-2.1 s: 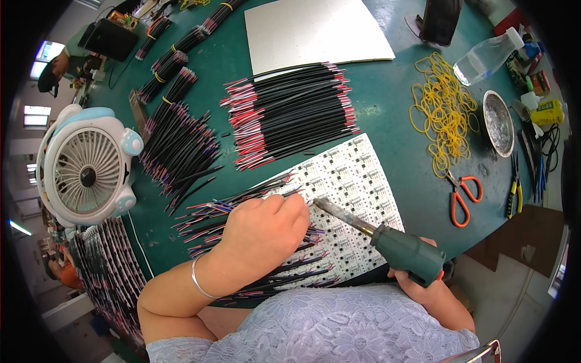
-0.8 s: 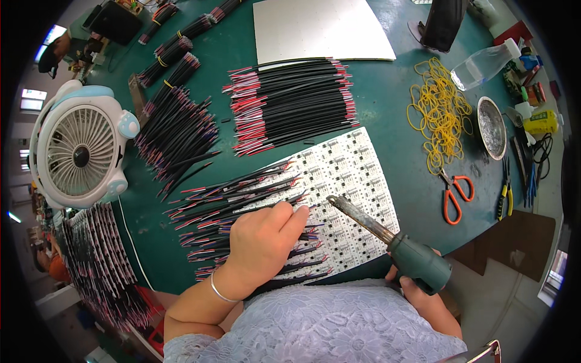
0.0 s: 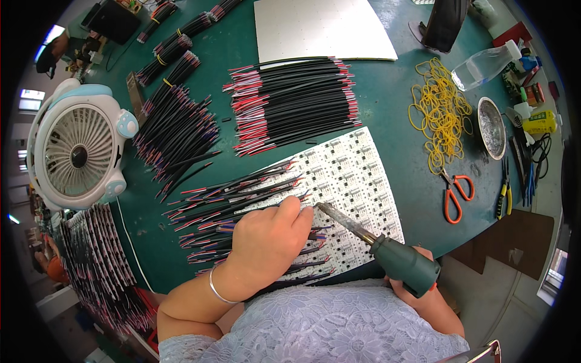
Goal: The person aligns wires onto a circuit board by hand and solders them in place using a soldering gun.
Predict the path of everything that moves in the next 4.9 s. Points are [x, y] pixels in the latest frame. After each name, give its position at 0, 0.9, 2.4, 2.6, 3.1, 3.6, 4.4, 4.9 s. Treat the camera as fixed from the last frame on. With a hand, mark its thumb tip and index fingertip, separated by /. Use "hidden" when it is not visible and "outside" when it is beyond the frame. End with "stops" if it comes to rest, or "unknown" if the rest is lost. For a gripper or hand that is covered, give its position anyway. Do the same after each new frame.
green soldering gun: [398, 258] [397, 262] [397, 269] [395, 269] [424, 260] [414, 272] [412, 269] [435, 235]
handful of black wires with purple and red tips: [310, 235] [310, 235] [309, 249] stops
left hand: [296, 227]/[307, 212] [296, 228]/[306, 216] [296, 238]/[312, 227] [299, 237]/[310, 226] [296, 237]/[311, 227] [298, 237]/[310, 228] [301, 237]/[311, 228] [302, 244]/[310, 232]
right hand: [389, 274]/[387, 259] [386, 280]/[384, 266] [383, 287]/[384, 277] [383, 289]/[384, 277] [411, 281]/[405, 247] [395, 292]/[396, 267] [388, 290]/[389, 273] [439, 259]/[419, 235]

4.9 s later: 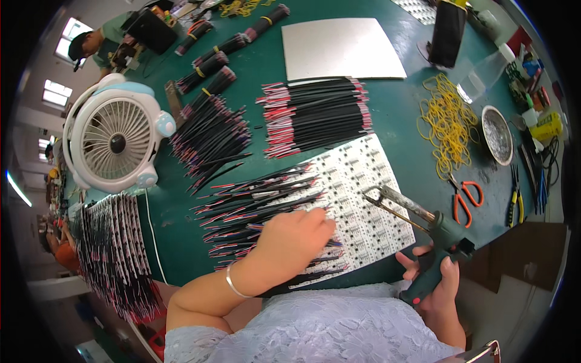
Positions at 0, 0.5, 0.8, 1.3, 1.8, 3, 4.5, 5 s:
green soldering gun: [445, 236] [443, 236] [445, 242] [427, 283] [419, 283] [413, 281] [414, 291] [410, 290]
handful of black wires with purple and red tips: [329, 242] [328, 235] [335, 232] [330, 251] [331, 250] [331, 251] [332, 266] [334, 264]
left hand: [319, 239]/[328, 228] [327, 237]/[326, 226] [328, 233]/[332, 227] [317, 245]/[333, 236] [317, 245]/[335, 233] [315, 246]/[334, 235] [324, 254]/[337, 246] [325, 254]/[338, 246]
right hand: [449, 258]/[431, 238] [443, 257]/[425, 235] [440, 265]/[424, 240] [412, 303]/[409, 273] [399, 300]/[400, 280] [398, 295]/[400, 277] [399, 305]/[401, 294] [399, 302]/[400, 293]

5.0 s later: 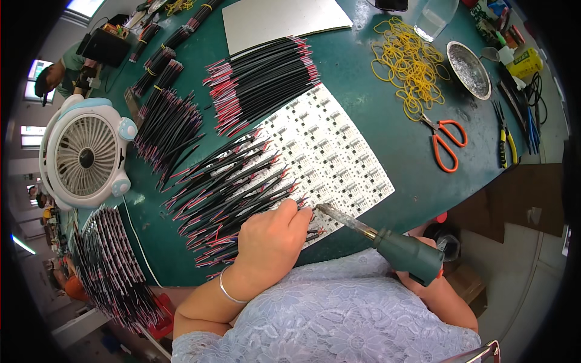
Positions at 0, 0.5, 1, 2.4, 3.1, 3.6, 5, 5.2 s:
green soldering gun: [402, 251] [406, 252] [432, 249] [408, 262] [414, 264] [414, 269] [424, 254] [415, 250]
left hand: [298, 226]/[309, 215] [299, 226]/[310, 216] [298, 229]/[309, 217] [300, 241]/[312, 228] [305, 237]/[315, 231] [304, 240]/[316, 232] [307, 236]/[316, 225] [305, 231]/[314, 218]
right hand: [392, 267]/[391, 257] [393, 271]/[392, 260] [404, 268]/[403, 253] [402, 272]/[395, 263] [400, 280]/[399, 270] [400, 284]/[397, 268] [409, 271]/[401, 256] [400, 266]/[398, 256]

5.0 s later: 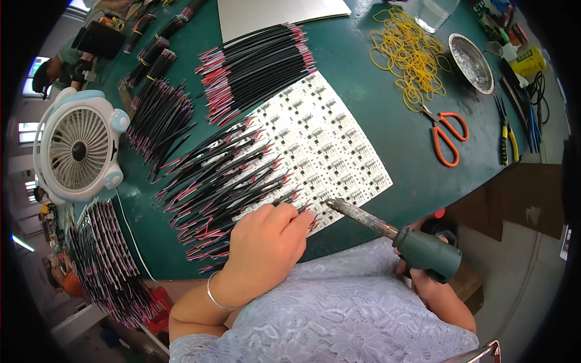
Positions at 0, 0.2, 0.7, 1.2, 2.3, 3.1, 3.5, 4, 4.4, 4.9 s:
green soldering gun: [422, 250] [413, 246] [407, 248] [408, 116] [416, 134] [416, 130] [419, 133] [486, 97] [414, 135] [392, 163]
handful of black wires with red and white tips: hidden hidden hidden hidden [274, 43] [122, 124] [149, 144] [212, 110] [231, 153] [237, 155]
white circuit board panel: [302, 155] [302, 155] [302, 155] [291, 163] [302, 172] stops
left hand: [300, 229]/[309, 219] [298, 224]/[307, 211] [296, 224]/[307, 213] [303, 219]/[312, 210] [275, 55]/[280, 41] [99, 113]/[104, 101] [141, 129]/[143, 111] [230, 107]/[241, 81] [256, 149]/[266, 131] [259, 150]/[270, 133]
right hand: [407, 268]/[398, 252] [397, 263]/[395, 252] [392, 266]/[390, 252] [417, 131]/[386, 118] [417, 159]/[396, 137] [419, 147]/[390, 136] [421, 152]/[398, 139] [486, 128]/[454, 95] [414, 160]/[393, 139] [377, 193]/[377, 165]

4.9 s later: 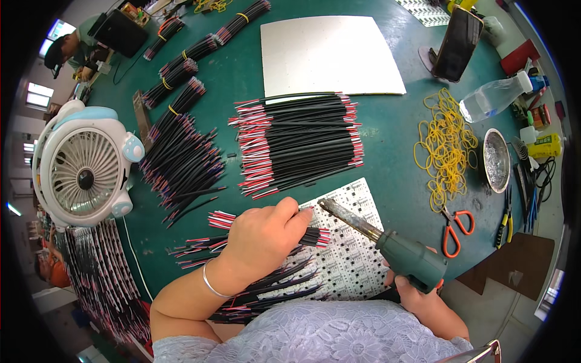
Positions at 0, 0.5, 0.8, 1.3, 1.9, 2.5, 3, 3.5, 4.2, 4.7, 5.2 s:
green soldering gun: [405, 255] [400, 253] [412, 253] [400, 256] [405, 258] [426, 258] [432, 261] [409, 267] [416, 269] [403, 266] [418, 266]
handful of black wires with red and white tips: [270, 229] [270, 229] [270, 229] [271, 228] [273, 226] [270, 227] [273, 247] stops
left hand: [292, 227]/[305, 214] [292, 225]/[305, 214] [290, 226]/[304, 214] [296, 226]/[306, 215] [291, 225]/[308, 215] [292, 228]/[307, 218] [295, 248]/[306, 236] [301, 241]/[311, 229] stops
right hand: [387, 279]/[392, 252] [387, 275]/[392, 250] [393, 282]/[392, 257] [393, 276]/[393, 256] [394, 280]/[396, 253] [402, 284]/[399, 262] [414, 288]/[409, 257] [393, 287]/[398, 261] [397, 289]/[401, 263] [395, 283]/[394, 263] [403, 285]/[401, 266]

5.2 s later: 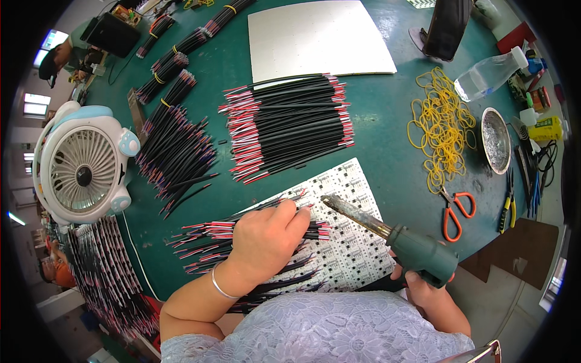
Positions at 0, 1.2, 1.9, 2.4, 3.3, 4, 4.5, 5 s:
green soldering gun: [417, 250] [408, 255] [437, 254] [430, 263] [417, 267] [406, 267] [414, 269] [412, 270]
handful of black wires with red and white tips: [269, 231] [269, 227] [256, 236] [272, 247] stops
left hand: [292, 227]/[306, 211] [297, 223]/[305, 215] [284, 238]/[293, 227] [292, 248]/[303, 233] [301, 243]/[313, 231] [300, 241]/[313, 228] stops
right hand: [402, 271]/[399, 251] [393, 277]/[397, 251] [420, 280]/[417, 242] [413, 286]/[409, 259] [401, 287]/[398, 272] [392, 286]/[395, 261] [396, 289]/[395, 267] [394, 286]/[393, 266]

